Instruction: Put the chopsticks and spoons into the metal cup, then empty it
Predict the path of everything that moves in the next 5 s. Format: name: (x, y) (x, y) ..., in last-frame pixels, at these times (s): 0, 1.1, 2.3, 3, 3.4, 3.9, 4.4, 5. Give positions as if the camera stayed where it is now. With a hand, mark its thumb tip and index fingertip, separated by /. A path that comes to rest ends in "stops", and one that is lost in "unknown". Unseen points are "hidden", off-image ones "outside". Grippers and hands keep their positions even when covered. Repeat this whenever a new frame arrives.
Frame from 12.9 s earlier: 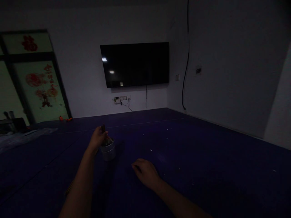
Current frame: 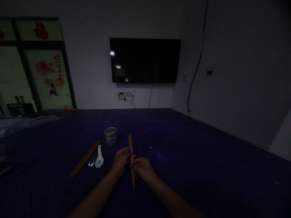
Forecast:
pair of wooden chopsticks: (84, 160) hidden (86, 157) (86, 157) (86, 157) (85, 156) (80, 148) (125, 159)
right hand: (129, 166)/(129, 166) (134, 168)/(132, 168) (133, 168)/(133, 169) (133, 167)/(135, 168) (133, 167)/(135, 169) (132, 168)/(134, 168) (132, 167)/(132, 164) (132, 170)/(132, 169)

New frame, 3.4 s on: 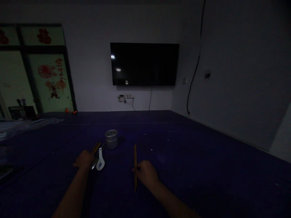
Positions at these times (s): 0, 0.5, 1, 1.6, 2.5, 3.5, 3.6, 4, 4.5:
pair of wooden chopsticks: (87, 159) (86, 159) (82, 151) (126, 161) (130, 165) (131, 167) stops
left hand: (95, 153)/(90, 157) (96, 150)/(90, 157) (86, 145)/(85, 146) (130, 151)/(130, 149) (132, 162)/(135, 156) (131, 161)/(133, 164) stops
right hand: (134, 170)/(136, 171) (133, 170)/(135, 170) (132, 170)/(132, 166) (132, 172)/(133, 172) (134, 173)/(135, 171) stops

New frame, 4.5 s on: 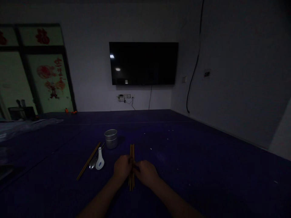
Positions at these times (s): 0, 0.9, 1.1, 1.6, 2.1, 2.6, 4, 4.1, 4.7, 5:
pair of wooden chopsticks: (90, 160) (90, 160) (90, 160) (90, 160) (89, 160) (89, 159) (133, 161) (133, 161) (139, 159) (140, 164)
left hand: (131, 160)/(131, 163) (130, 160)/(131, 162) (131, 160)/(131, 162) (98, 142)/(95, 142) unknown
right hand: (134, 169)/(133, 168) (134, 169)/(133, 166) (134, 169)/(133, 166) (132, 167)/(132, 162) (133, 167)/(132, 163) (133, 167)/(132, 164) (130, 160)/(131, 161) (130, 162)/(132, 162) (137, 161)/(135, 157) (139, 166)/(136, 165)

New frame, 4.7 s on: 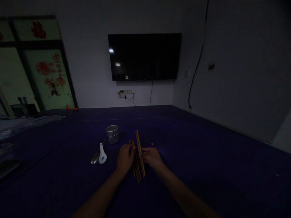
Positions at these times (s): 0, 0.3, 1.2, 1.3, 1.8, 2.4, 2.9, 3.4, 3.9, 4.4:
pair of wooden chopsticks: (140, 153) (142, 158) (141, 161) stops
left hand: (135, 147)/(135, 148) (134, 153)/(133, 151) (134, 153)/(135, 151) (133, 152)/(133, 152) (132, 152)/(130, 156) (131, 153)/(130, 155) (130, 154)/(129, 154) (132, 153)/(129, 155) (130, 151)/(129, 154) (134, 148)/(137, 153)
right hand: (138, 156)/(136, 152) (140, 160)/(137, 159) (140, 158)/(140, 161) (140, 158)/(139, 162) (138, 159)/(136, 158) (137, 160)/(134, 158) (137, 160)/(134, 160) (138, 160)/(137, 162) (139, 158)/(138, 160) (135, 154)/(131, 149)

